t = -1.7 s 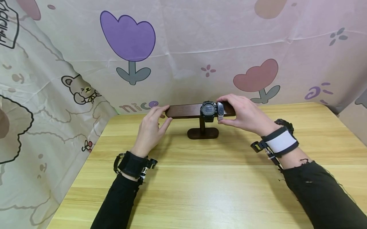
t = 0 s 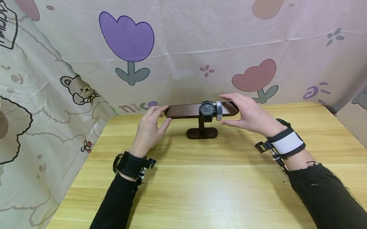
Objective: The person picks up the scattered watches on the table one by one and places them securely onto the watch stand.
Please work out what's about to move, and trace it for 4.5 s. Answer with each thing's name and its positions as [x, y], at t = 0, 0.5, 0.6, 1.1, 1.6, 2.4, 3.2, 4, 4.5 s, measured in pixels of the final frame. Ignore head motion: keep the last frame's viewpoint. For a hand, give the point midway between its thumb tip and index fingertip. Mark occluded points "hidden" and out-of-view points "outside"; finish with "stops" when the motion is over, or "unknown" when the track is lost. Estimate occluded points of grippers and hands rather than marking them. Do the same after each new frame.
left hand: [171, 113] [173, 113] [174, 113] [182, 118] [201, 134] [220, 154] [225, 161] [228, 166] [226, 164]
right hand: [225, 110] [232, 110] [234, 110] [244, 110] [257, 111] [272, 116] [282, 122] [283, 125] [283, 126]

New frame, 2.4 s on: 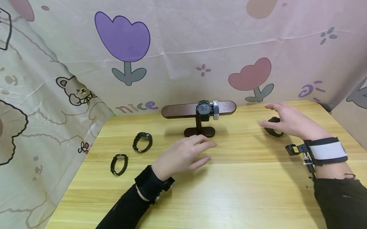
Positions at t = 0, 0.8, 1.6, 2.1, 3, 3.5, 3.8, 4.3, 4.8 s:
large black sports watch: [275, 127] [275, 126] [274, 127] [274, 126] [272, 124] [268, 119] [266, 117] [263, 113] [262, 112]
left hand: [217, 153] [222, 159] [225, 165] [223, 162] [227, 171] [226, 169] [224, 167] [221, 162] [219, 159]
right hand: [268, 115] [278, 121] [279, 123] [279, 124] [277, 124] [271, 120] [270, 117] [269, 115] [267, 113]

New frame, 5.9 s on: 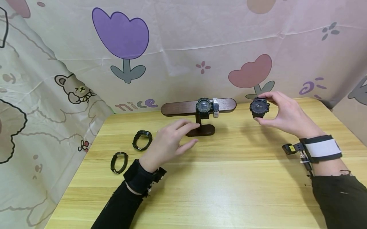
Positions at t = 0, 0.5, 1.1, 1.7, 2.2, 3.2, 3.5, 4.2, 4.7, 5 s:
large black sports watch: [259, 107] [256, 107] [249, 105] [239, 103] [232, 104] [227, 105] stops
left hand: [201, 134] [187, 122] [171, 113] [168, 112] [168, 112] [168, 112] [168, 112] [168, 112] [169, 112] [172, 114]
right hand: [263, 109] [260, 108] [252, 107] [242, 105] [235, 105] [229, 106] stops

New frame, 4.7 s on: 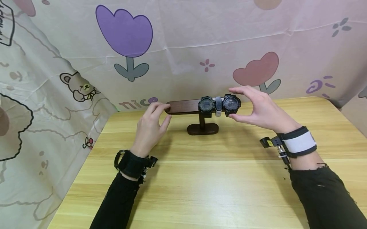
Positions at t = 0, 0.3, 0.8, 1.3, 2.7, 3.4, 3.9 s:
left hand: [172, 111] [175, 112] [184, 121] [185, 130] [146, 118] [147, 126] [149, 136]
right hand: [234, 103] [233, 103] [224, 111] [211, 128] [192, 163] [193, 168] [192, 169]

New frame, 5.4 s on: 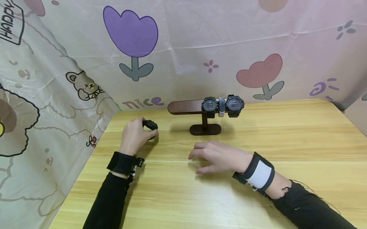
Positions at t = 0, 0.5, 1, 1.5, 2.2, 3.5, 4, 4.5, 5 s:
smaller black digital watch: [150, 128] [153, 120] [154, 118] [154, 118] [156, 117] [158, 111] [161, 109] [166, 107] [173, 106]
left hand: [152, 128] [156, 122] [156, 119] [157, 120] [160, 117] [161, 111] [164, 109] [170, 108] [177, 107]
right hand: [195, 168] [196, 167] [197, 164] [199, 154] [217, 122] [238, 106] stops

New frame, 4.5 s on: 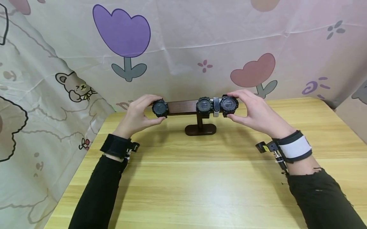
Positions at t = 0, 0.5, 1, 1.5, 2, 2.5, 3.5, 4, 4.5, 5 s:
smaller black digital watch: [160, 108] [167, 107] [176, 106] [184, 108] [186, 107] stops
left hand: [165, 109] [171, 108] [181, 108] [188, 109] [191, 109] stops

